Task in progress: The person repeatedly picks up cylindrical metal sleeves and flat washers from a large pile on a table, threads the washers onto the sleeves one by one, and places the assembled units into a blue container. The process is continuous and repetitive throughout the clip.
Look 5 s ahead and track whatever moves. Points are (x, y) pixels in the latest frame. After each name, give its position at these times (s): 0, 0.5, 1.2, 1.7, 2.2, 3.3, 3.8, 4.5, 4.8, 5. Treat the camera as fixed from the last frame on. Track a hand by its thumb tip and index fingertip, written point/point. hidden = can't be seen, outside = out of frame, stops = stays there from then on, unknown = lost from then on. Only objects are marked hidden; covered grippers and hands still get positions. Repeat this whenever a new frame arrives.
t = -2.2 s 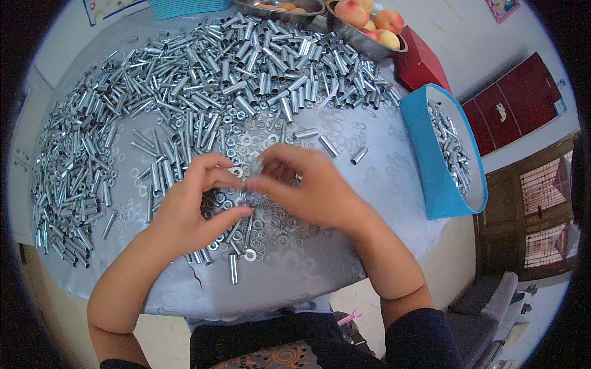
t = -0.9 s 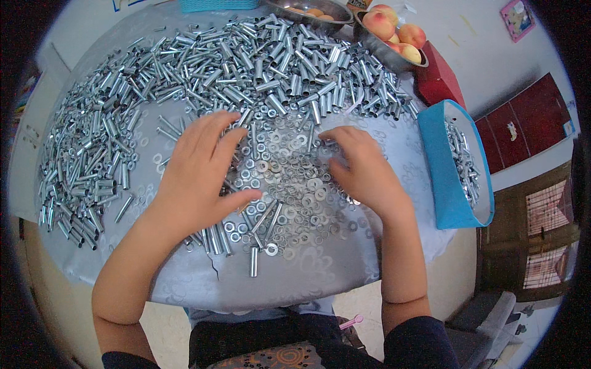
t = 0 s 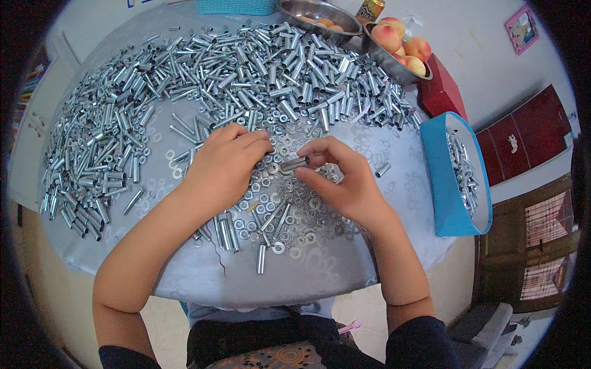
cylindrical metal sleeve: (295, 163) (290, 175) (296, 174) (276, 201) (278, 177) hidden (279, 173) (274, 174) (272, 173) (265, 167)
long steel bolt: hidden hidden (257, 177) (262, 204) hidden hidden hidden hidden hidden hidden
left hand: (253, 163)/(269, 147) (263, 164)/(258, 151) (276, 190)/(269, 173) (296, 227)/(275, 168) (272, 171)/(269, 162) (264, 158)/(261, 162) (272, 166)/(265, 166) (269, 164)/(263, 165) (267, 163)/(261, 163) (261, 158)/(255, 160)
right hand: (300, 175)/(304, 154) (296, 184)/(290, 161) (298, 187)/(293, 169) (280, 217)/(271, 196) (294, 190)/(296, 155) (314, 176)/(311, 165) (293, 178)/(287, 152) (295, 180)/(283, 167) (297, 179)/(282, 164) (296, 188)/(280, 157)

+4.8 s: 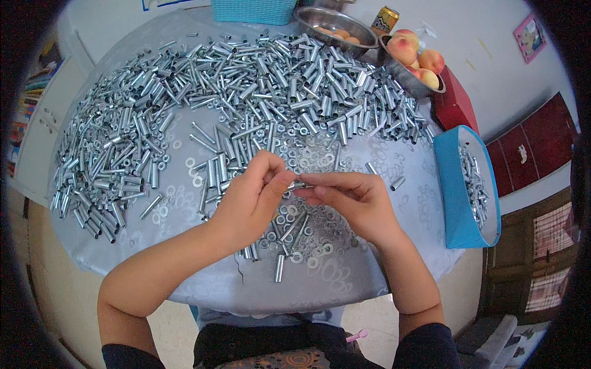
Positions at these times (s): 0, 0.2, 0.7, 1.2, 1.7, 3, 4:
cylindrical metal sleeve: (292, 185) (285, 180) (285, 189) (285, 199) (286, 194) (281, 202) (284, 199)
left hand: (288, 176)/(281, 176) (282, 171)/(275, 172) (283, 173)/(279, 176) (306, 203)/(300, 190) (300, 202)/(306, 185) (293, 205)/(296, 191) (297, 208)/(296, 191)
right hand: (316, 191)/(301, 177) (315, 201)/(300, 170) (312, 213)/(296, 178) (311, 202)/(307, 188) (316, 202)/(313, 189) (319, 195)/(316, 183) (312, 206)/(308, 193)

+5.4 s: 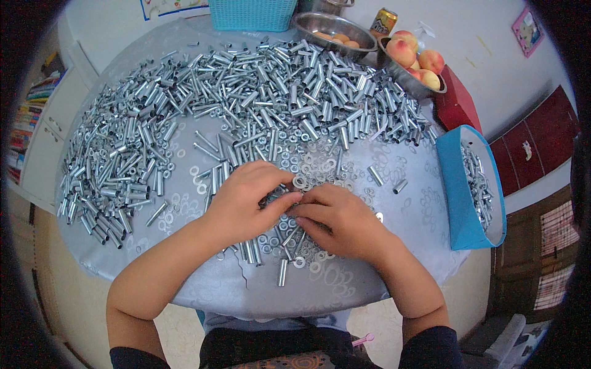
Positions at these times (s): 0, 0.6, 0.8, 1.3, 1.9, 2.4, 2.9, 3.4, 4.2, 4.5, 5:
cylindrical metal sleeve: (275, 195) (275, 202) (275, 202) (280, 202) hidden hidden (288, 185) (297, 201) (293, 190) (287, 185) (288, 187)
left hand: (293, 200)/(289, 182) (285, 211)/(283, 196) (286, 211)/(282, 196) (286, 213)/(284, 196) (285, 207)/(279, 191) (282, 202)/(276, 185) (292, 202)/(279, 188) (298, 220)/(285, 207) (298, 207)/(289, 199) (293, 199)/(296, 185) (291, 198)/(287, 183)
right hand: (304, 223)/(299, 213) (304, 225)/(306, 218) (308, 225)/(308, 220) (316, 207)/(309, 193) (309, 213)/(310, 200) (303, 211)/(303, 200) (304, 209)/(301, 187) (301, 219)/(291, 178) (323, 204)/(317, 176) (322, 211)/(316, 191) (314, 202)/(312, 188)

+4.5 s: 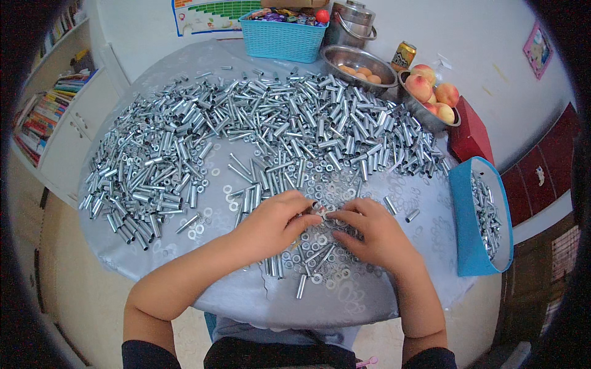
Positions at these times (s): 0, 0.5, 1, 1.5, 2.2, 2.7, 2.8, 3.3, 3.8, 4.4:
left hand: (315, 222)/(319, 210) (313, 221)/(311, 208) (311, 225)/(309, 213) (309, 224)/(308, 212) (306, 225)/(307, 214) (307, 229)/(313, 213) (308, 227)/(312, 212) (307, 217)/(307, 203) (308, 218)/(310, 204) (308, 229)/(305, 220)
right hand: (340, 234)/(336, 216) (334, 227)/(332, 214) (336, 224)/(333, 207) (338, 218)/(339, 209) (336, 225)/(335, 214) (332, 229)/(333, 215) (333, 227)/(333, 213) (332, 227)/(322, 215) (329, 228)/(322, 215) (337, 218)/(336, 207)

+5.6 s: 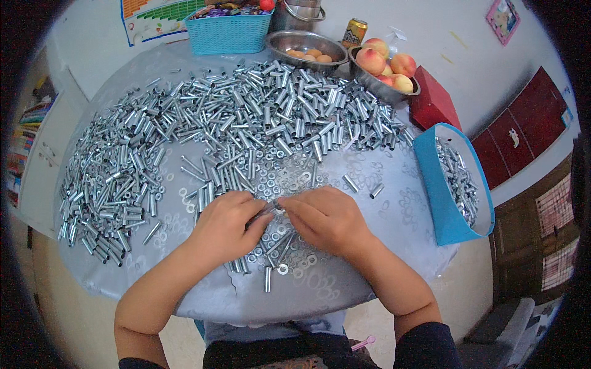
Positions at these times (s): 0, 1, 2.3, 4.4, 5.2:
cylindrical metal sleeve: (264, 210) (272, 206) (273, 206) (275, 206) (254, 192)
flat metal washer: hidden (295, 203) (285, 204) (284, 206) hidden
left hand: (266, 220)/(262, 209) (270, 216)/(270, 203) (269, 215)/(267, 205) (272, 217)/(272, 203) (260, 200)/(257, 188)
right hand: (294, 212)/(281, 201) (309, 206)/(306, 195) (298, 209)/(297, 198) (309, 208)/(307, 197) (292, 215)/(279, 195)

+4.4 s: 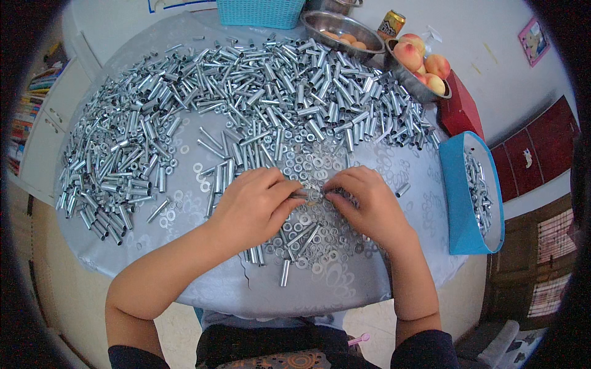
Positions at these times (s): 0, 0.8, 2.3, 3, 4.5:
cylindrical metal sleeve: (299, 194) (278, 176) (292, 186) (298, 192) (300, 200)
long steel bolt: hidden hidden (303, 186) (308, 193) (310, 202)
small steel nut: hidden hidden (312, 187) (316, 193) (319, 204)
left hand: (295, 205)/(297, 189) (284, 185)/(282, 171) (285, 197)/(286, 182) (286, 201)/(291, 186) (285, 207)/(292, 192)
right hand: (334, 199)/(333, 187) (316, 204)/(305, 182) (322, 199)/(319, 179) (316, 208)/(318, 182) (315, 218)/(322, 192)

